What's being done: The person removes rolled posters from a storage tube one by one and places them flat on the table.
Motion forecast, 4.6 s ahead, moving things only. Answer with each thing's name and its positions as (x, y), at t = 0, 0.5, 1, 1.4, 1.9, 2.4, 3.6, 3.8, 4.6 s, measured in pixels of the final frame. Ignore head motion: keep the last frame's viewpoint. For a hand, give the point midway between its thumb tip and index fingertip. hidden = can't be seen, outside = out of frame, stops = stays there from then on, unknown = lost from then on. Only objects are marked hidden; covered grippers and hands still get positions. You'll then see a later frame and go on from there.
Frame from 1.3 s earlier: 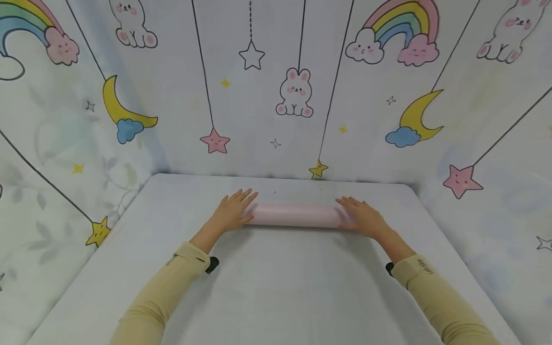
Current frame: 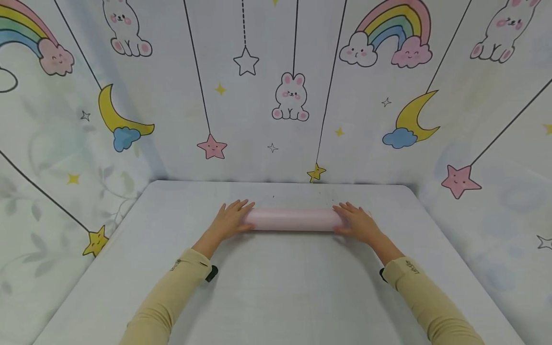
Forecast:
pink storage tube: (298, 220) (297, 220) (297, 220) (297, 221) (299, 225) (305, 234) (308, 241) stops
left hand: (255, 216) (255, 217) (255, 218) (255, 219) (257, 224) (259, 234) (261, 241) stops
right hand: (336, 219) (336, 220) (337, 221) (337, 220) (340, 226) (346, 235) (341, 241) (339, 242) (316, 243)

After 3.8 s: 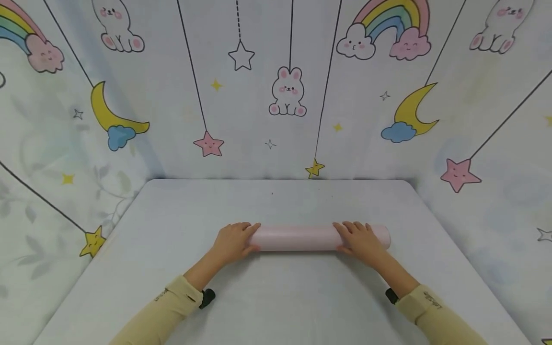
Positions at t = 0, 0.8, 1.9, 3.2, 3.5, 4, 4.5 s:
left hand: (260, 238) (260, 239) (259, 239) (233, 244) stops
right hand: (338, 238) (315, 239) (298, 241) stops

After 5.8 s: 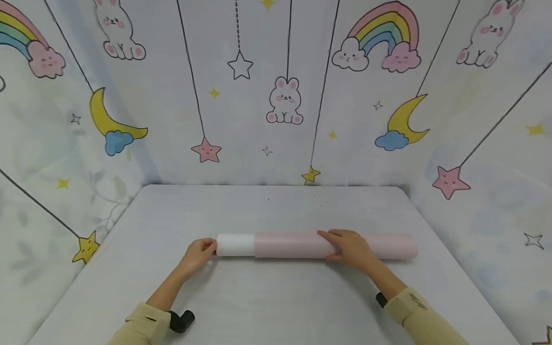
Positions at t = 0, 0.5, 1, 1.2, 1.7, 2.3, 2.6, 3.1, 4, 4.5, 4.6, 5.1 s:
pink storage tube: (336, 245) (347, 245) (348, 245) (348, 246) (348, 246) (348, 246) (349, 246) (348, 246) (368, 250) (383, 250) (385, 249) (386, 238)
left hand: (218, 245) (217, 245) (216, 241) (217, 238) (245, 240) (254, 246) (255, 249) (253, 251) stops
right hand: (325, 248) (337, 248) (337, 248) (338, 248) (338, 248) (338, 248) (338, 248) (338, 247) (359, 250) (372, 250) (374, 250) (374, 234)

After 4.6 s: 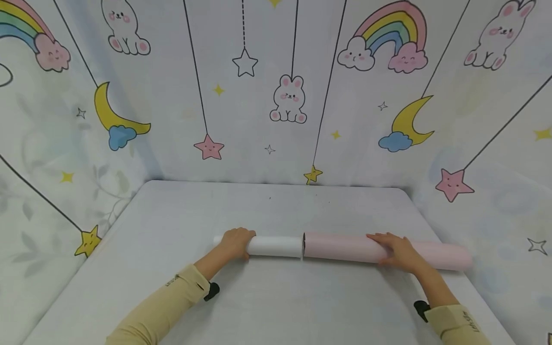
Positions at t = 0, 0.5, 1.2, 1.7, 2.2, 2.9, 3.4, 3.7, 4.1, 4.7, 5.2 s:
pink storage tube: (387, 251) (388, 239) (394, 226) (398, 224) stops
right hand: (376, 251) (376, 236) (382, 214) (385, 211) (388, 211) (385, 211) (377, 211) (361, 214) (335, 219) (308, 239) (291, 254)

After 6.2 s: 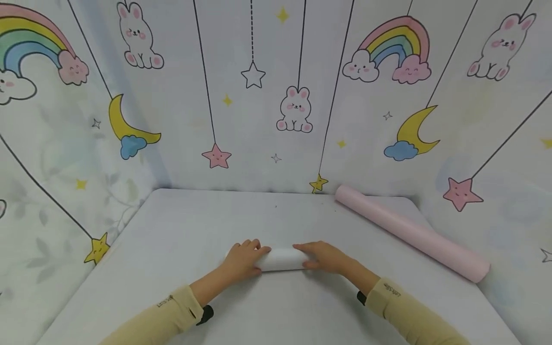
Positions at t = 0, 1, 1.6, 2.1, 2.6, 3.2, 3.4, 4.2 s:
white-backed rolled posters: (276, 259) (278, 275) (289, 271) (296, 269) (296, 268) (296, 264) stops
left hand: (266, 261) (280, 275) (290, 271) (295, 268) (295, 266) (295, 264) stops
right hand: (299, 256) (299, 245) (297, 237) (295, 234) (296, 239) (300, 261) (301, 268) (300, 272)

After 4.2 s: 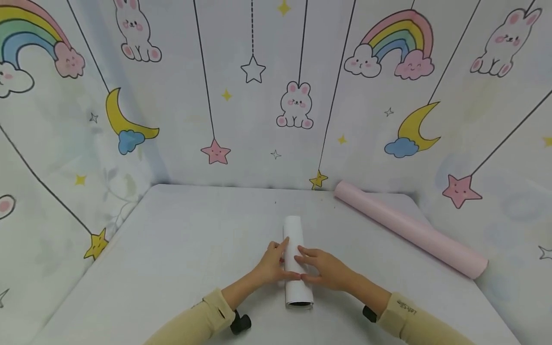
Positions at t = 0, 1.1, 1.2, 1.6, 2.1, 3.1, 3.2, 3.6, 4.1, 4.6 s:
white-backed rolled posters: (296, 259) (291, 261) (292, 262) (287, 263) (281, 263) (280, 262) (281, 262) (281, 263) (276, 263) (275, 264)
left hand: (295, 258) (287, 266) (284, 264) (272, 262) (266, 269) (265, 269) (265, 269) (263, 269) (256, 268) (250, 268)
right hand: (299, 269) (295, 265) (293, 268) (289, 271) (280, 274) (280, 274) (281, 273) (286, 270) (286, 271) (293, 270)

